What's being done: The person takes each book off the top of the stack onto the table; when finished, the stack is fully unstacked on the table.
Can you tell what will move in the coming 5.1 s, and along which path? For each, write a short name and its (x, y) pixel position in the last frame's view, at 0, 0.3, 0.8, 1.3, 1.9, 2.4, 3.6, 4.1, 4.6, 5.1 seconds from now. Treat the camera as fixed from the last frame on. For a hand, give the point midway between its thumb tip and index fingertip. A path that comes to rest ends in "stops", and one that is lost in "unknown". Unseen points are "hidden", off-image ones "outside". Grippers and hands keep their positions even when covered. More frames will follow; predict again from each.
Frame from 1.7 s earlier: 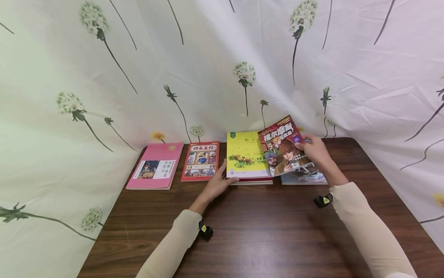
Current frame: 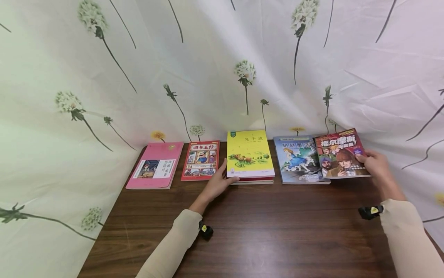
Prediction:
right hand: (351, 153) (358, 154) (358, 151) (356, 157) (349, 162) (348, 161) (278, 166) (260, 172) stops

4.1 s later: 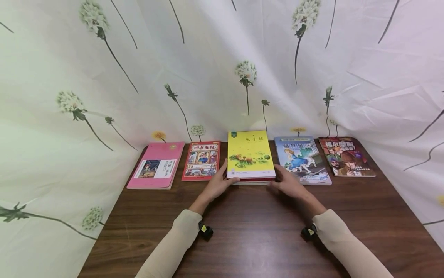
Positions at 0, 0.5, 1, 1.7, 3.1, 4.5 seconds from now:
yellow book: (250, 154) (250, 154) (250, 154) (250, 153) (236, 160) (211, 161)
left hand: (224, 166) (224, 166) (224, 164) (224, 161) (212, 157) (192, 154)

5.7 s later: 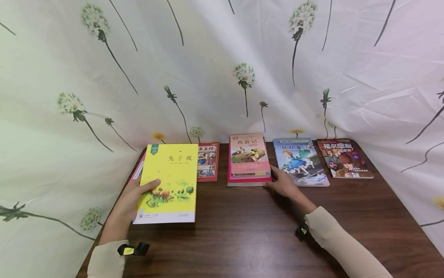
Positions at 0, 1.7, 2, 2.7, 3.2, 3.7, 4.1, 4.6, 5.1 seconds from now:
yellow book: (168, 182) (136, 221) (133, 228) (134, 229) (135, 230) (134, 230) (134, 230) (131, 227) (131, 227)
left hand: (153, 176) (116, 213) (114, 222) unknown

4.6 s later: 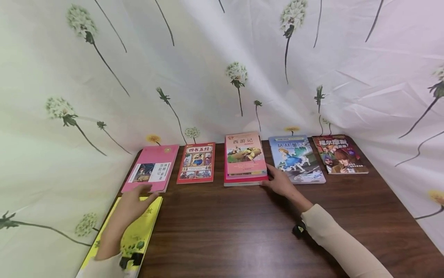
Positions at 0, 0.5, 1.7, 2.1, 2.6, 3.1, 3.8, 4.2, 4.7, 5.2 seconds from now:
light pink Journey to the West book: (245, 154) (245, 154) (244, 153) (240, 154) (234, 157) (232, 161) (211, 168) (194, 179) (182, 198) (185, 214)
left hand: (147, 190) (192, 165) (221, 162) (219, 163) (213, 162) (207, 158) (193, 157) (176, 167) (166, 185) (169, 201)

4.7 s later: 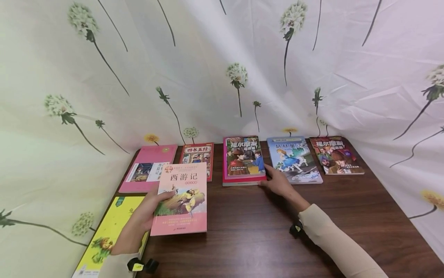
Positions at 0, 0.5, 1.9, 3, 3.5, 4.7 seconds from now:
light pink Journey to the West book: (181, 198) (184, 214) (185, 220) (179, 205) stops
left hand: (165, 185) (168, 201) (177, 211) (221, 168) stops
right hand: (252, 172) (252, 172) (252, 172) (252, 172) (252, 172) (253, 152)

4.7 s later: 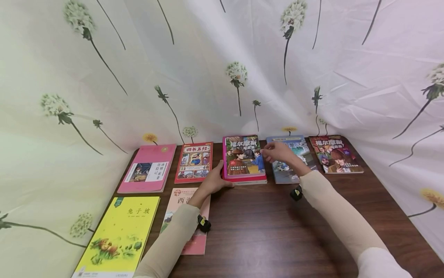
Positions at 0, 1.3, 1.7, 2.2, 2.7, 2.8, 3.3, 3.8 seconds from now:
dark green and blue Sherlock Holmes comic book: (245, 156) (245, 156) (245, 156) (250, 154) (254, 154) (255, 154) (258, 155) (257, 160)
right hand: (253, 151) (249, 153) (250, 154) (253, 152) (255, 149) (256, 148) (261, 147) (262, 150)

